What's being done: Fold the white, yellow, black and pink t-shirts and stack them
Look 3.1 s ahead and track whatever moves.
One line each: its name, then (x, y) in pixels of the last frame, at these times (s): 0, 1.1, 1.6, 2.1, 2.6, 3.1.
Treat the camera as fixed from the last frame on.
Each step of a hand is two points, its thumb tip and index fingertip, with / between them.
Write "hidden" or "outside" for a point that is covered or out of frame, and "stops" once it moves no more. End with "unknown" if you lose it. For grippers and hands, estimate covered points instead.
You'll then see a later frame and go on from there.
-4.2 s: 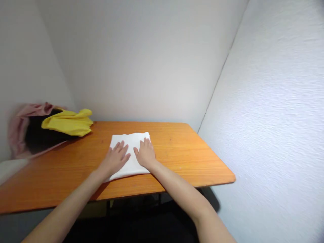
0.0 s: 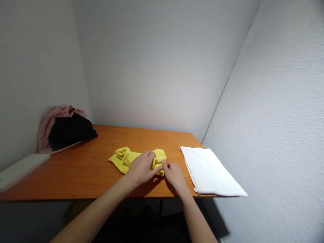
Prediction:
yellow t-shirt: (137, 160) (142, 166) (141, 177) (141, 181) (141, 172) (141, 168)
left hand: (160, 166)/(155, 161) (35, 120)/(37, 125) unknown
right hand: (163, 161)/(163, 173) (230, 160)/(230, 150) unknown

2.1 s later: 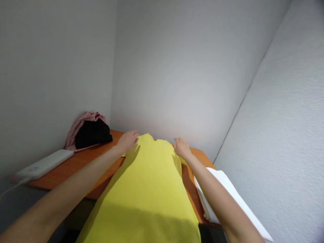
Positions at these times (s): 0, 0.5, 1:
yellow t-shirt: (148, 192) (147, 183) (147, 178)
left hand: (138, 137)/(140, 134) (139, 152)/(137, 147) (141, 147)/(139, 143)
right hand: (173, 144)/(175, 139) (164, 156)/(169, 152) unknown

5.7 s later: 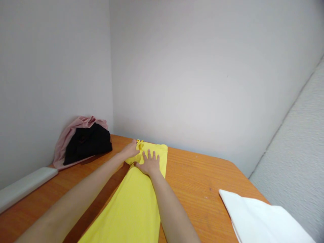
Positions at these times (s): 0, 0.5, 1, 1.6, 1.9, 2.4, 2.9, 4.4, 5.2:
yellow t-shirt: (136, 199) (137, 200) (137, 201) (137, 201) (137, 201) (135, 204) (139, 195) outside (137, 203)
left hand: (139, 151)/(138, 146) (138, 161)/(142, 155) (140, 160)/(143, 156) (137, 166)/(139, 169) (134, 169)/(141, 168) (133, 168)/(139, 166) (132, 171)/(137, 164) outside (127, 201)/(129, 182)
right hand: (135, 163)/(144, 152) (144, 158)/(148, 151) (143, 156)/(142, 146) (143, 159)/(146, 148) (140, 160)/(141, 151) (139, 159)/(141, 152) (138, 154)/(139, 148) outside (143, 228)/(153, 204)

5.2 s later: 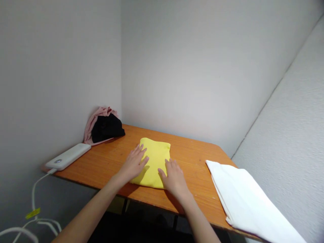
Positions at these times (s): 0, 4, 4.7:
yellow t-shirt: (153, 162) (236, 176) (231, 191)
black printed t-shirt: (108, 127) (175, 175) (150, 178)
left hand: (147, 160)/(146, 152) (148, 181)/(160, 179) (167, 174)/(161, 180)
right hand: (158, 173)/(162, 164) (223, 190)/(220, 174) (171, 186)/(169, 182)

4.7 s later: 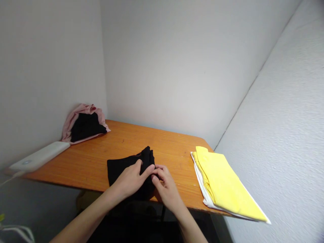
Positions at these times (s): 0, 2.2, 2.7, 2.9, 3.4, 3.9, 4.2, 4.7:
black printed t-shirt: (133, 172) (143, 161) (143, 161) (143, 161) (142, 165) (127, 168) (126, 170) (118, 168)
left hand: (150, 167)/(144, 173) (141, 178)/(142, 168) (141, 178)/(139, 179) (177, 210)/(178, 189) (168, 209)/(169, 208) (149, 176)/(145, 177) (108, 180)/(106, 182) (107, 188)/(111, 187)

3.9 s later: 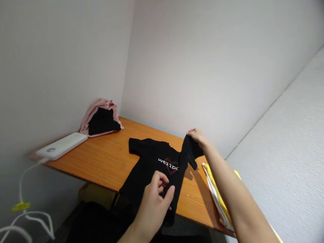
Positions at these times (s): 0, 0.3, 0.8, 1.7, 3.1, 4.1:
black printed t-shirt: (154, 174) (148, 175) (143, 172) (154, 172) (160, 180) (172, 191)
left hand: (174, 186)/(168, 186) (129, 182)/(127, 183) (127, 190)/(129, 188) (133, 143)/(128, 143) (146, 163)/(151, 153) (143, 191)/(148, 192)
right hand: (188, 132)/(189, 132) (155, 133)/(156, 131) (157, 144)/(160, 144) (135, 166)/(145, 152) (159, 208)/(160, 181) (185, 201)/(178, 204)

